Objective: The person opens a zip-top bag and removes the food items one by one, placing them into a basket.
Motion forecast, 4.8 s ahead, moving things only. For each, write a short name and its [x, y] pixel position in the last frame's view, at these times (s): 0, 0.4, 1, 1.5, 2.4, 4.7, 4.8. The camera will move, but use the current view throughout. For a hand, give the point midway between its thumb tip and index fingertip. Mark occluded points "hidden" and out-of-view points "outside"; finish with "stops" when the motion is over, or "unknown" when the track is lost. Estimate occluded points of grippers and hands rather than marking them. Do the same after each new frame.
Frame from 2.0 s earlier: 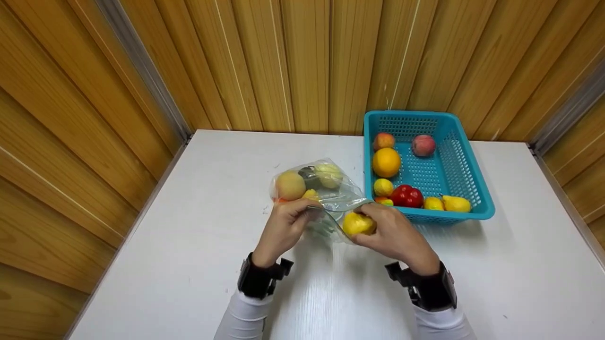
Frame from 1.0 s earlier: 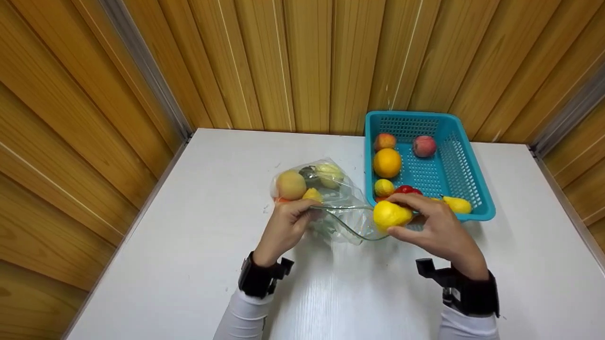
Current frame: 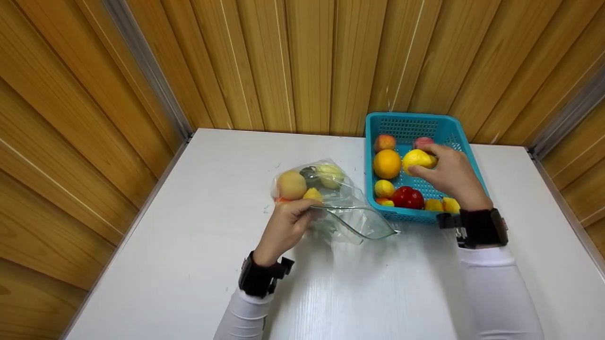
yellow pear: [418, 162] [413, 167] [412, 172] [420, 177] [438, 190] stops
right hand: [419, 161] [416, 169] [422, 172] [418, 174] [382, 198] [325, 220] [324, 221]

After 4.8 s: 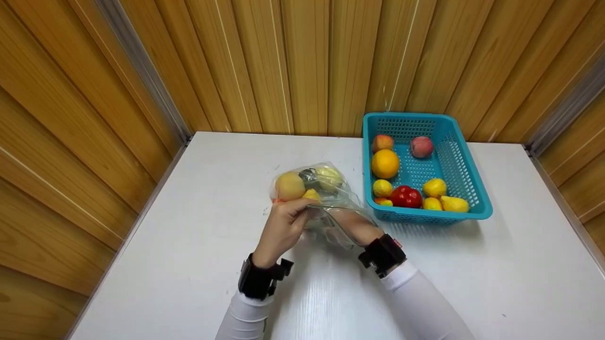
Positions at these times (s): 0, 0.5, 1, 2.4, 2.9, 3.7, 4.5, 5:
orange carrot with green stem: hidden hidden hidden [349, 218] [366, 219] [399, 220] [427, 189] [424, 170]
right hand: [323, 221] [324, 222] [325, 216] [379, 223] [405, 223] [452, 221] [486, 203] [468, 187]

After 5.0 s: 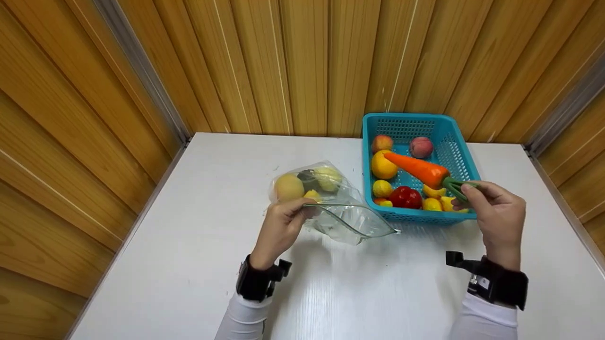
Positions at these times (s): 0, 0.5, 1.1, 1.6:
orange carrot with green stem: [423, 171] [420, 171] [421, 178] [414, 179]
right hand: [468, 187] [447, 183] [440, 187] [439, 190]

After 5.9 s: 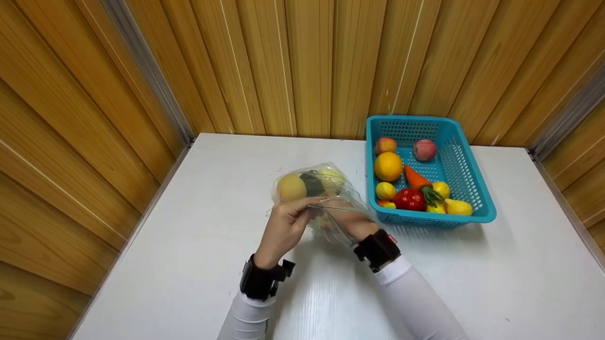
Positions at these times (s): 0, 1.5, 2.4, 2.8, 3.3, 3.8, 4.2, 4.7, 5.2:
yellow pear: hidden [367, 229] [377, 227] [395, 225] [423, 202] [422, 185] [413, 182] [404, 186] [386, 190]

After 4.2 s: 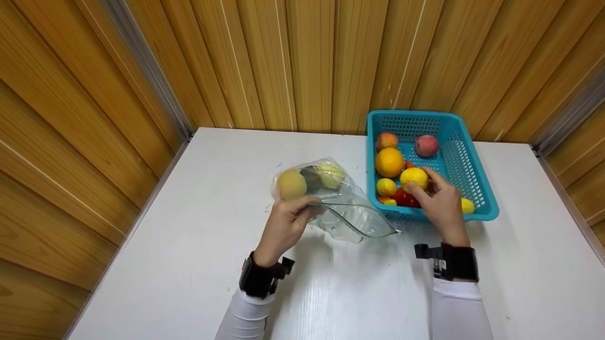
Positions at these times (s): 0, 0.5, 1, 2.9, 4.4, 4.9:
clear zip-top bag: [332, 201] [331, 201] [331, 201] [323, 196] [319, 194] [317, 194]
yellow pear: [414, 179] [405, 183] [386, 187] stops

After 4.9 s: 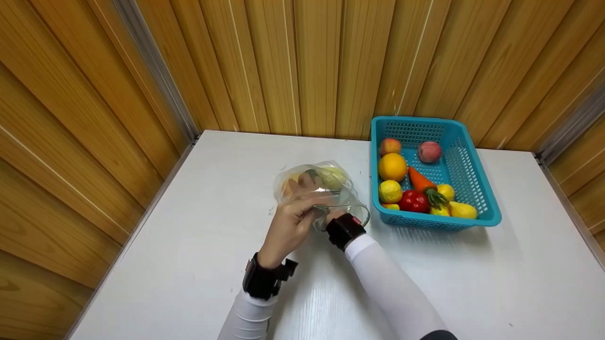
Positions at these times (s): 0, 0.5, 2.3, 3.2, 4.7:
clear zip-top bag: [321, 196] [322, 196] [325, 201] [328, 203] [333, 205]
large yellow-pink peach: [294, 185] [297, 190] [332, 216] [360, 219] [396, 217]
right hand: [296, 196] [303, 194] [331, 214] [362, 221] [401, 213]

